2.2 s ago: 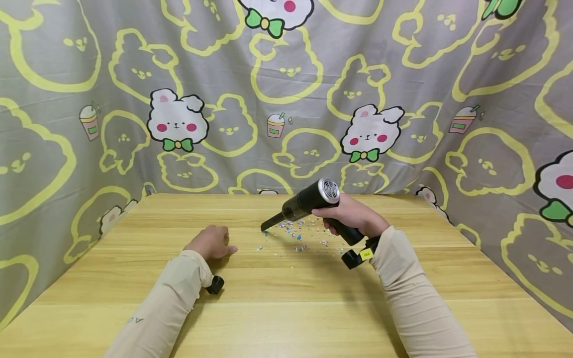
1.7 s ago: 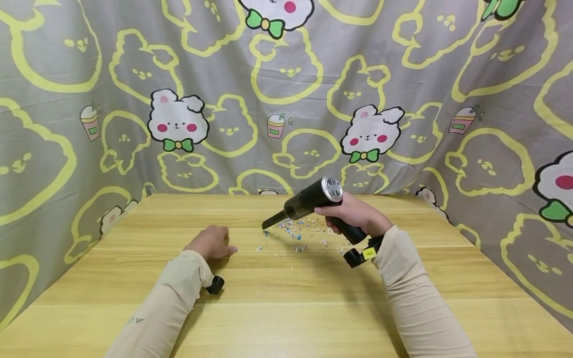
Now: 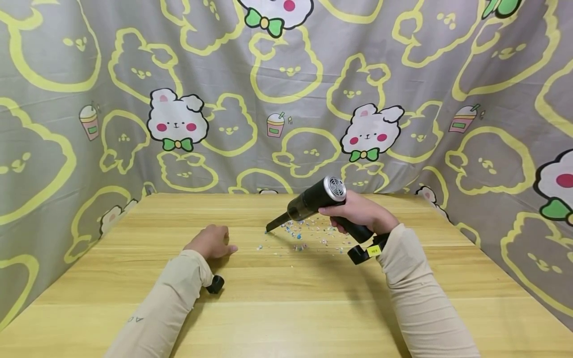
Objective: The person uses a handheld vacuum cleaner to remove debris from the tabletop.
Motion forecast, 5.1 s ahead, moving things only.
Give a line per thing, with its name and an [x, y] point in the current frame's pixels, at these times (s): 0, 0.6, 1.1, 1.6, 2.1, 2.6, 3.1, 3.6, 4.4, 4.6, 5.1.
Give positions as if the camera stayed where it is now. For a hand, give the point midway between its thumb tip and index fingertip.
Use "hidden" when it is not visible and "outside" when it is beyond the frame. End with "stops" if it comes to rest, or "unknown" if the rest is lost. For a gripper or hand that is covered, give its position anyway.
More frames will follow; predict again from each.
black handheld vacuum cleaner: [318, 199] [318, 200] [319, 203] [317, 204] [315, 208] [314, 210] [314, 211] [319, 210] [323, 209] stops
right hand: [318, 209] [319, 210] [320, 214] [320, 216] [321, 222] [320, 223] [319, 223] [325, 225] [331, 226] stops

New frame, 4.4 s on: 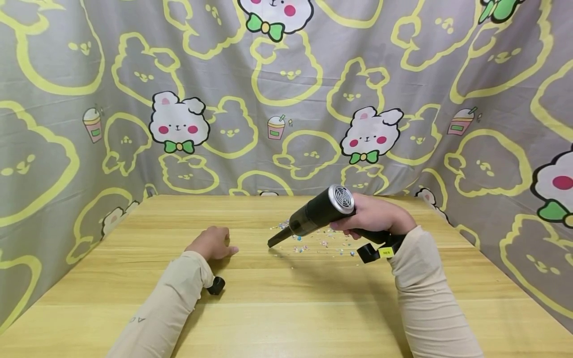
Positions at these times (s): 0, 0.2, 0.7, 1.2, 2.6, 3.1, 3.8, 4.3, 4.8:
black handheld vacuum cleaner: [323, 210] [323, 210] [324, 210] [329, 209] [333, 210] [334, 211] [331, 215] [333, 214] [337, 216]
right hand: [331, 227] [331, 227] [331, 227] [337, 224] [344, 228] [345, 228] [341, 230] [344, 229] [347, 231]

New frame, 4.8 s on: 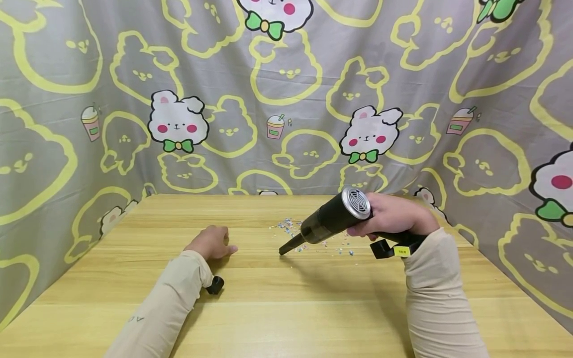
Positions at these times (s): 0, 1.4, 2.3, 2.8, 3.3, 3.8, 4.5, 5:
black handheld vacuum cleaner: [337, 216] [342, 214] [349, 218] [352, 220] [354, 214] [353, 207] [336, 211] [333, 212]
right hand: [346, 231] [355, 231] [361, 231] [363, 232] [366, 229] [364, 223] [347, 228] [342, 227]

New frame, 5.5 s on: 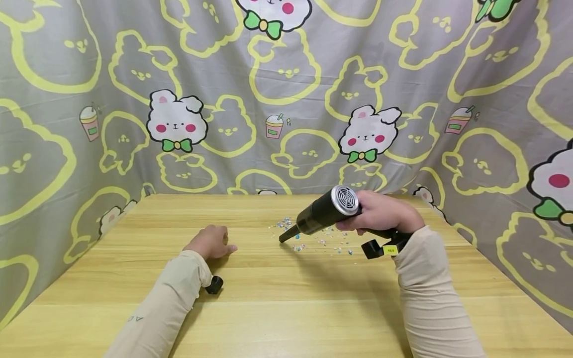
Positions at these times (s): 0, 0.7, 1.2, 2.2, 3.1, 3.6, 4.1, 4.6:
black handheld vacuum cleaner: [328, 210] [322, 209] [321, 208] [318, 209] stops
right hand: [337, 225] [332, 224] [331, 224] [327, 225] [322, 222] stops

